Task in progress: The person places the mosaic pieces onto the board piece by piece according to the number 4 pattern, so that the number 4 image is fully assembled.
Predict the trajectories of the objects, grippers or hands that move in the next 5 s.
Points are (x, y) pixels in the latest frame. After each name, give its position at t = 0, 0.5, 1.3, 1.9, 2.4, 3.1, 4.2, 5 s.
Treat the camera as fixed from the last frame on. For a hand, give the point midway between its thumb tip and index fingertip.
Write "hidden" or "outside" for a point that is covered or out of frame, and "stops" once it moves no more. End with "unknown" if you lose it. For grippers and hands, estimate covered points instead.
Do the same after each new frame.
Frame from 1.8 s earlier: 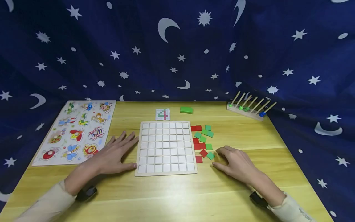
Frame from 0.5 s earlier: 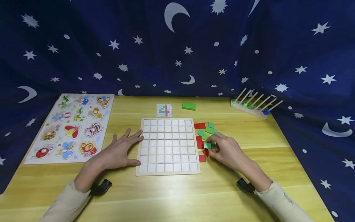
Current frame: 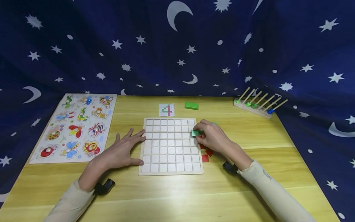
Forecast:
teal-green square mosaic tile: (195, 133) (184, 126) (178, 122) stops
teal-green square mosaic tile: (214, 125) (214, 125) (214, 125) hidden hidden (215, 123) (194, 121) (172, 128)
right hand: (200, 135) (188, 127) (181, 123) (193, 120) (212, 121) (219, 123) (198, 121) (176, 129)

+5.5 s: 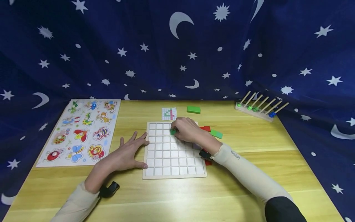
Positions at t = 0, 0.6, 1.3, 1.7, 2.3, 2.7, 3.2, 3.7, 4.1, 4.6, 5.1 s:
bright green square mosaic tile: (214, 133) (214, 132) (213, 132) (213, 132) (214, 131) (209, 129) (189, 133) (172, 137) (167, 138) stops
right hand: (179, 134) (195, 127) (216, 133) (216, 134) (217, 133) (212, 131) (191, 135) (174, 139) (170, 140) (170, 144) (172, 143)

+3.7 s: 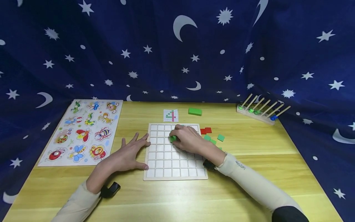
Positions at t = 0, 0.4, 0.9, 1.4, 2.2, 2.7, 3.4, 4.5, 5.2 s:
bright green square mosaic tile: (213, 142) (213, 142) (213, 142) (213, 142) (213, 142) (213, 142) (214, 141) (180, 145) (161, 148)
right hand: (175, 141) (171, 142) (171, 145) (173, 144) (211, 142) (217, 143) (218, 142) (184, 148) (165, 151)

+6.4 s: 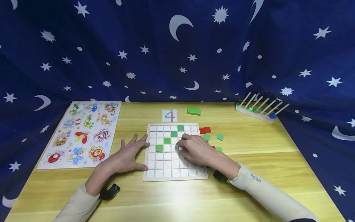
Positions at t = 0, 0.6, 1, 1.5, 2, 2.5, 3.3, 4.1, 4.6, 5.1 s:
teal-green square mosaic tile: (220, 137) (220, 137) (220, 137) (220, 137) (220, 137) (220, 136) (210, 136) (173, 150) (160, 155) (160, 156)
right hand: (183, 150) (204, 150) (218, 150) (222, 152) (223, 152) (225, 145) (215, 138) (177, 153) (164, 158) (164, 158)

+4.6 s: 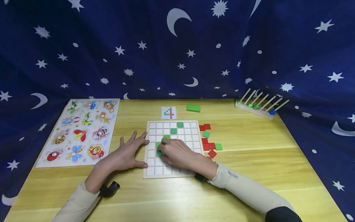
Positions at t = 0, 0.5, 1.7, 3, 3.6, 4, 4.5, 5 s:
teal-green square mosaic tile: (206, 134) (206, 134) (207, 133) (209, 134) (197, 137) (182, 146) (168, 153) (166, 153)
right hand: (163, 156) (163, 156) (209, 134) (213, 136) (201, 140) (186, 148) (173, 156) (171, 156)

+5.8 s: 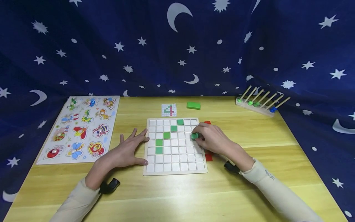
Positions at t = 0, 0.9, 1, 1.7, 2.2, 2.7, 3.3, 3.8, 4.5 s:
teal-green square mosaic tile: (195, 136) (210, 133) (210, 133) (210, 133) (210, 133) (210, 133) (210, 133) (193, 141) (175, 149)
bright green square mosaic tile: hidden (219, 143) (219, 143) (211, 141) (173, 148) (167, 149) stops
right hand: (198, 138) (223, 143) (223, 144) (214, 144) (177, 151) (172, 150) (213, 134) (195, 142) (176, 152)

